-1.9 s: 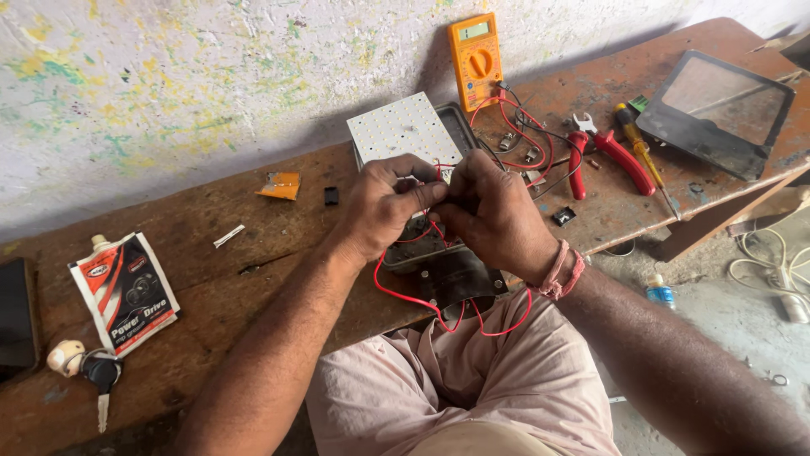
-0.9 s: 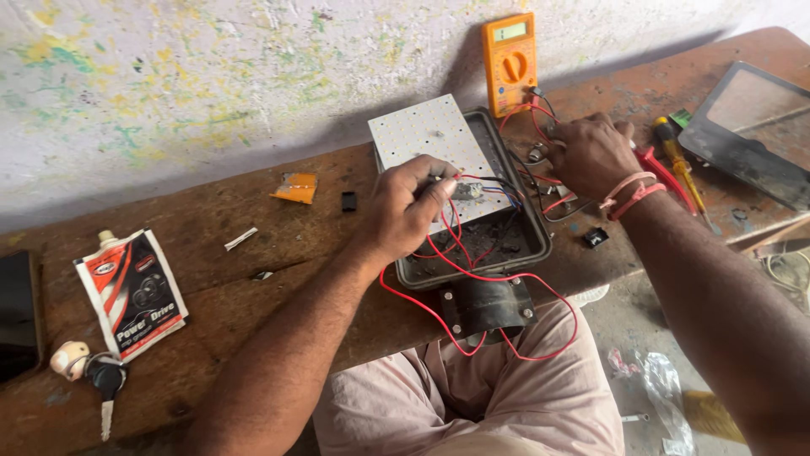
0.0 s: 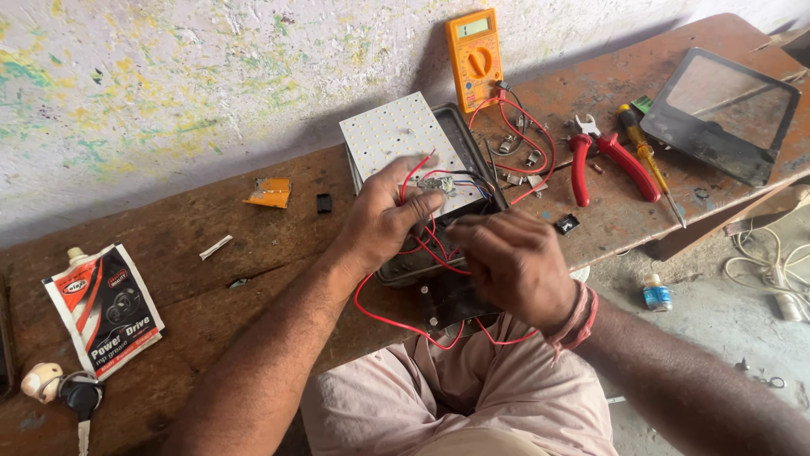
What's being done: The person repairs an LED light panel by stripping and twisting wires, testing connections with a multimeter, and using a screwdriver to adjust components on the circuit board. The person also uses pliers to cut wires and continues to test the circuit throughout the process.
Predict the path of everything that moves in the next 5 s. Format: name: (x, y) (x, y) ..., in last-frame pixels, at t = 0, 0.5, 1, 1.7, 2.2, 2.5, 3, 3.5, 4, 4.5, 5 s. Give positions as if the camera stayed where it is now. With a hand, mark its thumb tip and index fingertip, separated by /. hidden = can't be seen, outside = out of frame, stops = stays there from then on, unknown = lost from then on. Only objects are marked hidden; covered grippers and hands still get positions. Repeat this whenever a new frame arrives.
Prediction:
red wire: (358, 304) (361, 300) (361, 295) (365, 299) (365, 298) (365, 295) (358, 301) (358, 300) (359, 300) (362, 282) (341, 281)
red wire: (453, 269) (488, 260) (501, 261) (494, 264) (495, 263) (493, 262) (465, 250) (462, 261) (456, 264) (434, 258) (465, 264)
black multimeter lead: (494, 171) (507, 262) (520, 249) (518, 253) (518, 251) (518, 252) (454, 235) (478, 232) stops
red multimeter lead: (532, 144) (532, 144) (528, 134) (511, 128) (510, 125) (512, 126) (521, 146) (506, 126) (506, 128) (507, 128) (500, 116)
left hand: (441, 200)/(441, 169) (441, 200)/(439, 206) (445, 203)/(446, 207) (448, 212)/(454, 208) (445, 201)/(449, 198) (440, 196)/(441, 197) (416, 178)/(429, 173) (429, 180)/(431, 193) (438, 182)/(434, 194) (395, 177)/(423, 172) (372, 182)/(376, 155)
right hand: (471, 252)/(453, 232) (504, 224)/(499, 215) (516, 203)/(512, 194) (477, 195)/(471, 183) (483, 190)/(486, 192) (490, 189)/(496, 190) (455, 216)/(464, 213) (469, 178)/(490, 179) (463, 194)/(457, 162) (456, 179)/(454, 178) (501, 171)/(483, 152)

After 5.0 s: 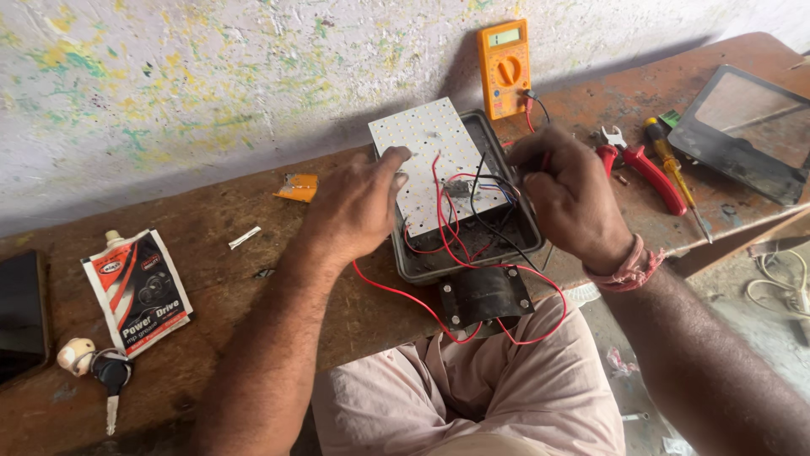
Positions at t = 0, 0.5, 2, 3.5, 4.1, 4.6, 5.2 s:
red wire: (363, 277) (374, 292) (363, 300) (372, 295) (366, 282) stops
black multimeter lead: (501, 237) (505, 243) (504, 243) (519, 262) (519, 253) (518, 256) (515, 259)
red multimeter lead: (529, 123) (531, 135) (484, 234) (478, 219) (497, 212) stops
left hand: (397, 182)/(403, 156) (405, 195)/(401, 166) (436, 219)/(433, 215) (436, 207)/(435, 205) (421, 190)/(421, 196) (424, 191)/(418, 196) (419, 189)/(417, 190)
right hand: (525, 176)/(508, 157) (481, 209)/(480, 165) (486, 174)/(490, 160) (484, 179)/(489, 181) (586, 183)/(590, 186) (579, 197)/(583, 198) (568, 200)/(578, 201)

